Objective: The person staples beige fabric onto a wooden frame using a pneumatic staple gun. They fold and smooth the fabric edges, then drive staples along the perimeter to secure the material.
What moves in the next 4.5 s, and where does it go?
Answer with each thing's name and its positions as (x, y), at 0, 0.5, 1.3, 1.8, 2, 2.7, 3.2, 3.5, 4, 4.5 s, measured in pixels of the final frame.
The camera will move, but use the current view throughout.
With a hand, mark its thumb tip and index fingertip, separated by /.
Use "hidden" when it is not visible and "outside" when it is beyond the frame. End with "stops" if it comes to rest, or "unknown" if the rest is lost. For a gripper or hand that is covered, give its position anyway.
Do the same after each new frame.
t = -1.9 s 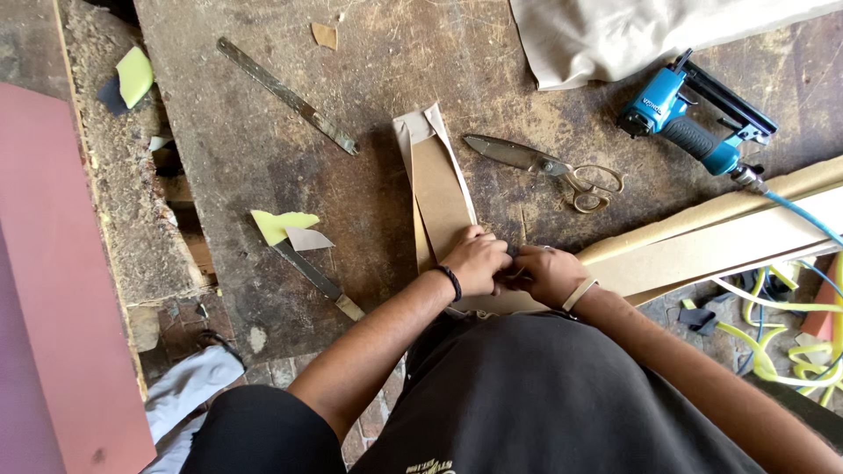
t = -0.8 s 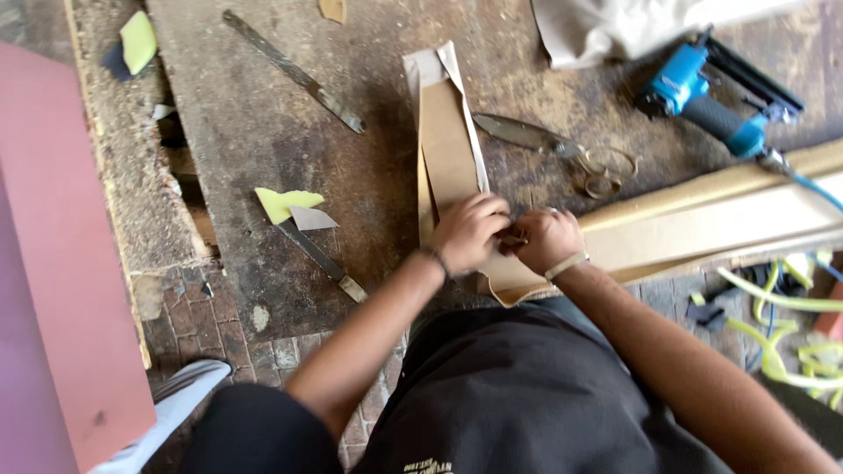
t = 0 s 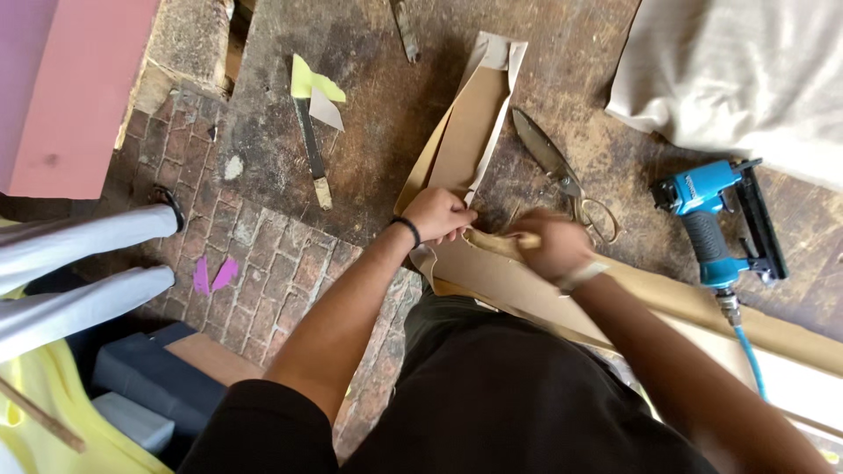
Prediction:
L-shaped wooden frame with beige fabric: (458, 155) (456, 152) (449, 154) (451, 155) (449, 154) (451, 153) (451, 151) (450, 150) (447, 162) (447, 170)
large brass-handled scissors: (564, 178) (567, 172) (536, 210) (533, 208) (535, 213) (544, 218) (534, 216) (573, 208) (568, 180) (568, 180)
left hand: (474, 216)/(463, 231) (473, 218)/(458, 235) (470, 213)/(456, 233) (471, 215)/(455, 233) (470, 216)/(455, 233) (467, 217)/(454, 231) (468, 214)/(455, 228) (466, 213)/(453, 228) (463, 218)/(456, 233) (474, 228)/(444, 248)
right hand: (515, 242)/(507, 230) (591, 230)/(602, 205) (589, 249)/(626, 224) (585, 226)/(611, 202) (584, 236)/(610, 214) (586, 259)/(629, 230) (567, 254)/(611, 231) (608, 246)/(653, 237) (492, 264)/(492, 226) (462, 247)/(466, 242)

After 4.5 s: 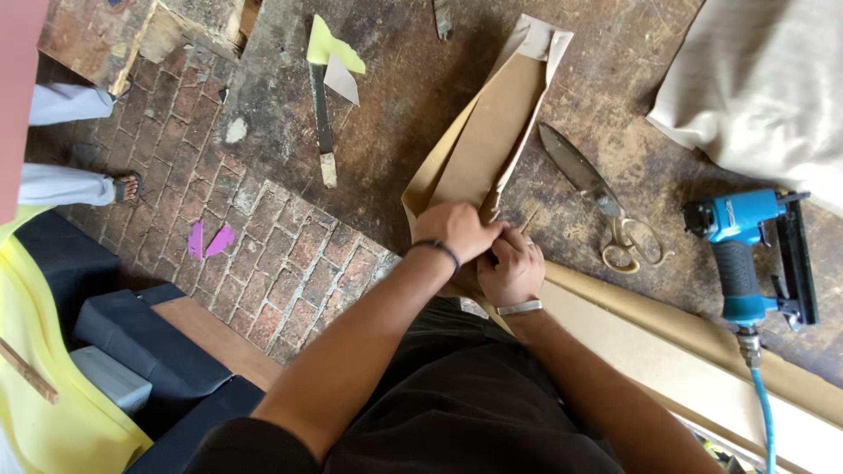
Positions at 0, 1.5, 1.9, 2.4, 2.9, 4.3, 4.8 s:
L-shaped wooden frame with beige fabric: (479, 161) (481, 153) (478, 148) (480, 147) (491, 129) (503, 121) (503, 125)
large brass-handled scissors: (605, 201) (605, 201) (605, 201) (605, 201) (605, 201) (586, 258) (558, 259)
left hand: (497, 228)/(461, 243) (479, 232)/(465, 249) (480, 228)/(466, 247) (477, 207)/(467, 231) (495, 205)/(476, 206) (494, 213)/(506, 201) (503, 200)/(502, 195)
right hand: (481, 246)/(486, 241) (487, 256)/(481, 240) (726, 245)/(744, 234) (493, 239)/(493, 230) (512, 253)/(507, 239) (600, 321)/(651, 308) (569, 318)/(615, 318)

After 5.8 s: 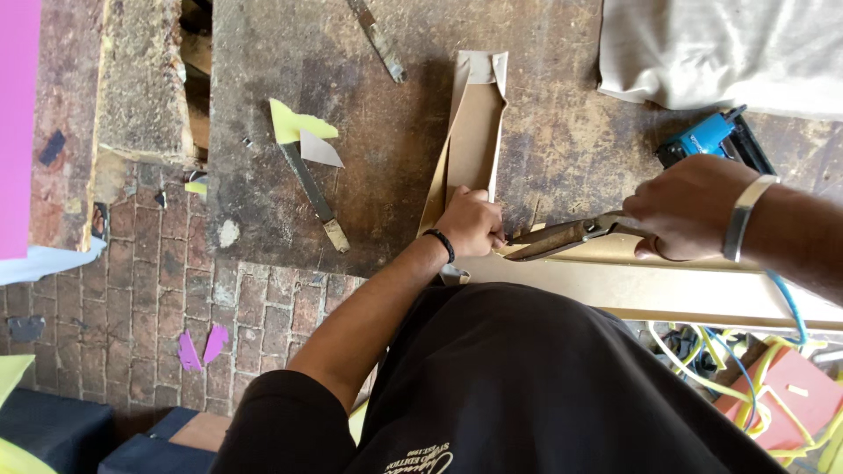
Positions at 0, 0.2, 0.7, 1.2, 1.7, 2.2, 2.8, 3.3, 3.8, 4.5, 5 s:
L-shaped wooden frame with beige fabric: (472, 158) (476, 159) (475, 158) (467, 168) (471, 173) (462, 165) (459, 173) (465, 174) (469, 174) (479, 163) (475, 157)
large brass-handled scissors: (595, 226) (579, 227) (611, 224) (586, 157) (588, 147) stops
blue pneumatic staple gun: (711, 142) (711, 142) (711, 142) (711, 142) (711, 142) (711, 142) (711, 142) (711, 142) (717, 156) (545, 224) (557, 223)
left hand: (503, 244)/(494, 244) (497, 240)/(494, 242) (500, 250)/(495, 247) (489, 242)/(488, 241) (490, 238)/(475, 235) (491, 224)/(480, 243) (482, 234)/(475, 260) (482, 236)/(478, 260) (480, 242)/(479, 263) (492, 230)/(492, 252) (486, 221)/(486, 238)
right hand: (644, 252)/(665, 221) (627, 250)/(644, 224) (661, 252)/(676, 232) (577, 213)/(584, 191) (494, 258)/(502, 251) (495, 248)/(502, 245) (512, 260)/(496, 242) (682, 195)/(725, 165) (695, 171)/(709, 150) (566, 220)/(552, 210) (574, 219)/(551, 201)

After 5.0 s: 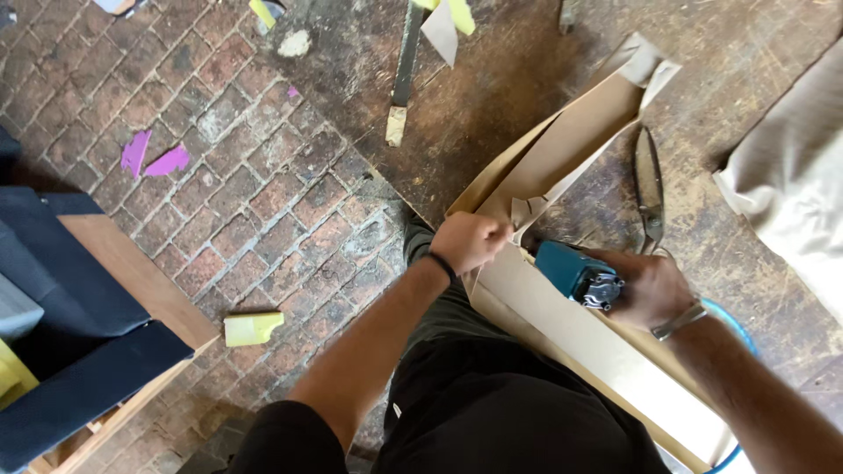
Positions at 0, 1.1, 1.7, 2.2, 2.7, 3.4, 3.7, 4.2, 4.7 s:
L-shaped wooden frame with beige fabric: (547, 165) (546, 160) (524, 161) (522, 158) (532, 187) (533, 170) (530, 180) (519, 187) (521, 194)
blue pneumatic staple gun: (580, 274) (562, 248) (768, 264) (777, 307) (777, 307) (772, 282) (764, 311) (526, 313) (516, 311)
left hand: (513, 229)/(500, 245) (507, 208)/(504, 213) (522, 280)/(512, 252) (509, 251)/(511, 248) (518, 291)/(513, 295) (516, 282)/(525, 273) (509, 291)/(519, 280) (494, 294)/(502, 287) (495, 302)/(486, 298)
right hand: (588, 283)/(581, 253) (571, 272)/(572, 251) (723, 282)/(776, 267) (523, 264)/(535, 255) (535, 320)/(542, 310) (710, 313)/(783, 293) (721, 331)/(761, 331) (516, 316)/(509, 327) (507, 304)/(501, 317)

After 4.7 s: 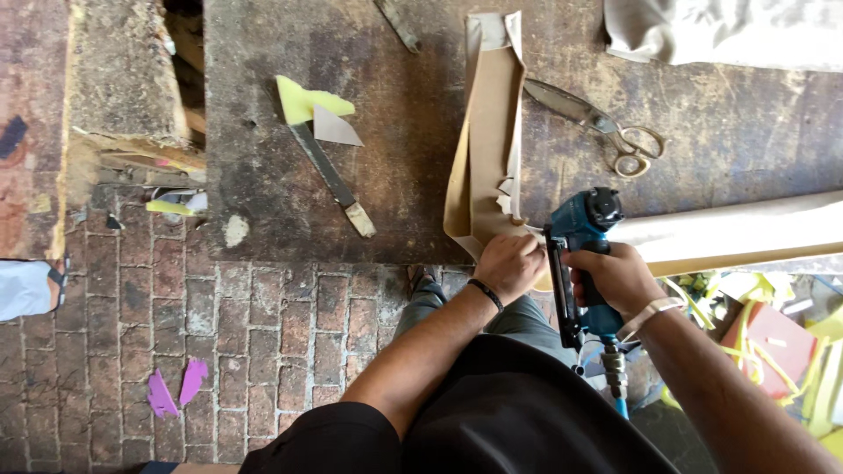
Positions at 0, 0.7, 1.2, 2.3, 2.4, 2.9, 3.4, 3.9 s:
L-shaped wooden frame with beige fabric: (487, 169) (487, 165) (487, 139) (522, 133) (511, 130) (487, 148) (515, 122) (514, 109)
blue pneumatic staple gun: (585, 257) (614, 246) (658, 219) (722, 88) stops
left hand: (545, 259)/(535, 262) (546, 255)/(544, 253) (524, 211)/(524, 205) (513, 158)/(506, 148) (504, 154)/(490, 141) (473, 197)/(458, 209) (451, 187)/(479, 189) (484, 203)/(513, 183)
right hand: (563, 255)/(567, 267) (594, 251)/(600, 264) (630, 248)/(641, 246) (711, 123)/(718, 90) (703, 118)/(720, 73) (634, 132)/(626, 115) (495, 213)/(503, 212) (528, 185)/(544, 194)

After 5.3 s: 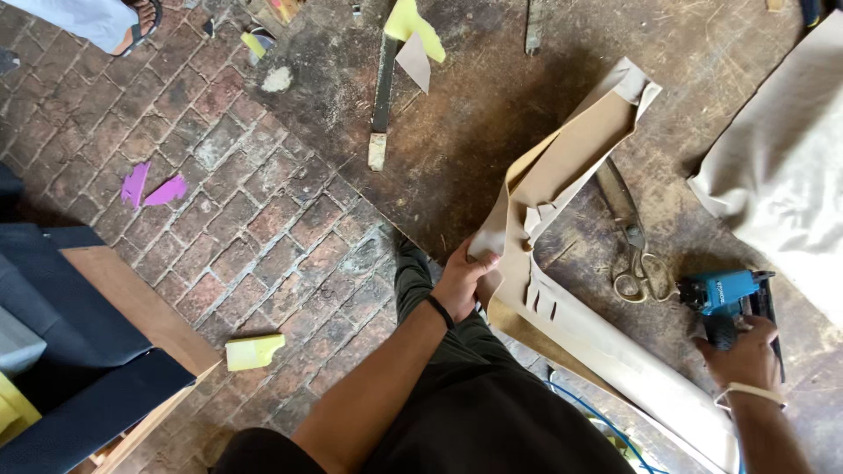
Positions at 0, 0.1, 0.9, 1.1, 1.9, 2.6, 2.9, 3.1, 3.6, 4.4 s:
L-shaped wooden frame with beige fabric: (547, 191) (549, 186) (567, 181) (562, 178) (543, 211) (557, 201) (575, 197) (579, 204) (566, 211) (563, 204)
blue pneumatic staple gun: (728, 308) (740, 302) (517, 248) (519, 249) (742, 290) (748, 314) (748, 314) (748, 314) (748, 314) (590, 255)
left hand: (497, 254)/(494, 232) (499, 256)/(494, 233) (516, 267)/(516, 232) (518, 265)/(516, 232) (484, 216)/(537, 243) (484, 219)/(519, 239) (504, 228)/(526, 247) (528, 228)/(549, 252) (527, 256)/(527, 237) (533, 269)/(524, 235)
right hand: (696, 342)/(758, 322) (707, 328)/(763, 316) (523, 292)/(539, 290) (529, 296)/(546, 291) (688, 309)/(716, 284) (510, 247)/(533, 237) (520, 212)/(513, 227) (541, 237)/(529, 250) (604, 261)/(598, 252) (585, 305)/(591, 293)

